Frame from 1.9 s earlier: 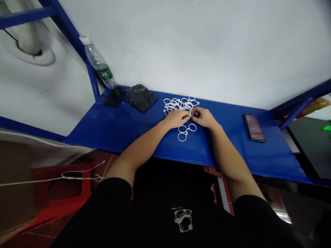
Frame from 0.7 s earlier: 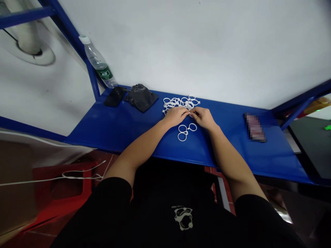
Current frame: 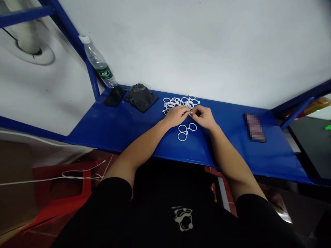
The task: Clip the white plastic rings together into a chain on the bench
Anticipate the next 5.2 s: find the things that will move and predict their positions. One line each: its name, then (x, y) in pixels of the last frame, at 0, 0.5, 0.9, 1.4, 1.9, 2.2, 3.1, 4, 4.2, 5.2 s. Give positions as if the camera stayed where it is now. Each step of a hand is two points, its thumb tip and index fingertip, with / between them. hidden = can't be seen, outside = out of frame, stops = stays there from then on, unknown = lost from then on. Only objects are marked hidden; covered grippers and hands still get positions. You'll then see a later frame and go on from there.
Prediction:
white plastic ring: (190, 112) (192, 115) (187, 124) (194, 124) stops
left hand: (187, 112)/(189, 114) (188, 118)/(191, 119) (190, 119)/(192, 120) (187, 117)/(188, 115) (187, 117)/(188, 117) (187, 113)/(188, 115) (171, 106)/(167, 110) (180, 109)/(179, 110) (182, 115)/(181, 114) (185, 114)/(186, 114)
right hand: (190, 115)/(192, 115) (197, 113)/(194, 113) (195, 117)/(192, 115) (192, 117)/(189, 113) (191, 116)/(189, 117) (190, 113)/(188, 114) (190, 114)/(190, 116) (186, 116)/(186, 115) (187, 117)/(186, 116) (190, 113)/(187, 110)

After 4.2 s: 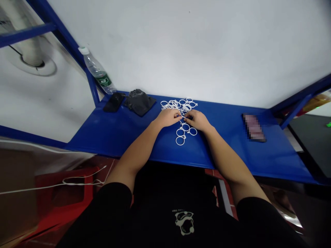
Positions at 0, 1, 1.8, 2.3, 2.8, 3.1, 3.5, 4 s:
white plastic ring: (183, 118) (186, 114) (186, 114) (186, 115) (185, 116) (187, 116) (195, 124) (195, 125)
left hand: (180, 118)/(180, 117) (183, 117)/(184, 116) (185, 114)/(188, 113) (186, 114)/(187, 113) (185, 114)/(186, 114) (186, 114)/(186, 114) (191, 126)/(192, 127) (190, 124)/(190, 125)
right hand: (185, 119)/(185, 118) (188, 115)/(185, 112) (187, 114)/(185, 115) (188, 114)/(185, 113) (188, 115)/(185, 114) (192, 113)/(189, 113) (195, 113)/(193, 106) (195, 112)/(196, 106)

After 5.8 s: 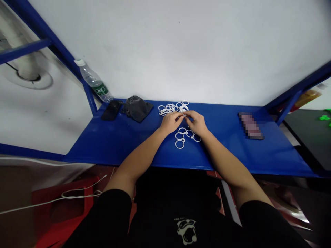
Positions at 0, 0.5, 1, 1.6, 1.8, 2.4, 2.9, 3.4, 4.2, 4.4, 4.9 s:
white plastic ring: (184, 114) (184, 114) (185, 118) (187, 123) (185, 126) (187, 126) (187, 126) (187, 126) hidden hidden hidden
white plastic ring: hidden hidden hidden (176, 115) (176, 116) (185, 116) (184, 116) (185, 119) (183, 124) (185, 127) (185, 127)
white plastic ring: hidden hidden hidden hidden hidden hidden hidden hidden (174, 114) (175, 112) (183, 113)
left hand: (183, 116)/(184, 116) (182, 115)/(184, 113) (183, 116)/(184, 117) (175, 116)/(175, 114) (178, 119)/(176, 116) (184, 120)/(185, 115) (183, 116)/(184, 115) (182, 117)/(184, 117) (174, 118)/(176, 113) (174, 114)/(178, 110) (182, 117)/(183, 112)
right hand: (186, 117)/(181, 113) (185, 115)/(182, 114) (186, 117)/(184, 118) (185, 123)/(185, 124) (182, 124)/(183, 126) (187, 112)/(185, 112) (185, 116)/(181, 115) (184, 116)/(185, 119) (182, 124)/(182, 125) (182, 120)/(182, 121) (185, 115)/(184, 116)

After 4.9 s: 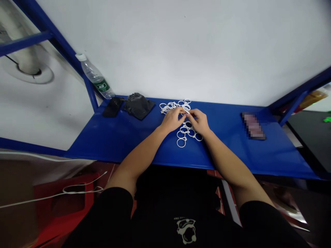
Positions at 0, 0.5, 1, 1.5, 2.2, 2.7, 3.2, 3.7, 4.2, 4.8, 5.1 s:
white plastic ring: (185, 112) (186, 113) (186, 114) (186, 116) (185, 119) (188, 127) (188, 127) hidden hidden hidden hidden
white plastic ring: hidden hidden hidden hidden (184, 112) (184, 116) (185, 117) (185, 113) (185, 115) (186, 115) (187, 120)
left hand: (183, 115)/(185, 111) (184, 112)/(185, 111) (185, 113)/(185, 115) (184, 116)/(183, 115) (179, 117)/(180, 114) (184, 122)/(185, 116) (183, 122)/(185, 116) (181, 115)/(183, 111) (183, 114)/(185, 112) (184, 114)/(185, 115) (186, 120)/(186, 119)

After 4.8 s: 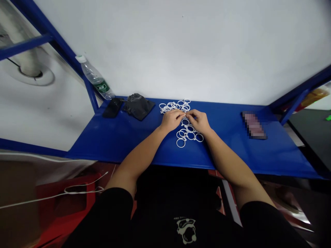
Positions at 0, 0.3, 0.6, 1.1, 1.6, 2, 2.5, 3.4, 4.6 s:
white plastic ring: (186, 115) (187, 120) (188, 128) (192, 132) (192, 132) (192, 132) (192, 132) hidden hidden
white plastic ring: hidden hidden (184, 113) (186, 118) (186, 117) (185, 119) (187, 117) (186, 112) (187, 120)
left hand: (184, 114)/(185, 116) (185, 120)/(186, 120) (188, 125)/(188, 125) (184, 120)/(185, 121) (184, 116)/(185, 116) (184, 116)/(186, 117) (177, 117)/(179, 113) (183, 115)/(185, 108) (182, 120)/(186, 122)
right hand: (186, 115)/(185, 116) (190, 113)/(188, 113) (188, 116)/(183, 115) (187, 120)/(183, 117) (186, 115)/(183, 115) (185, 116)/(185, 117) (187, 115)/(186, 115) (186, 115)/(185, 108) (190, 115)/(185, 110)

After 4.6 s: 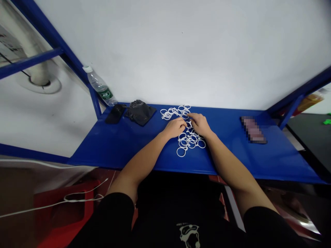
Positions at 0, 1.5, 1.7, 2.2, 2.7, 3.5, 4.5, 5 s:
white plastic ring: (186, 116) (186, 121) (185, 122) (187, 131) (190, 133) (190, 133) hidden hidden
white plastic ring: hidden (189, 116) (189, 116) (190, 116) (185, 118) (184, 119) (183, 128) (183, 128)
left hand: (182, 125)/(186, 127) (185, 121)/(185, 123) (184, 120)/(185, 121) (186, 127)/(187, 126) (185, 121)/(187, 121) (185, 121)/(187, 121) (172, 113)/(172, 114) (174, 117)/(173, 118)

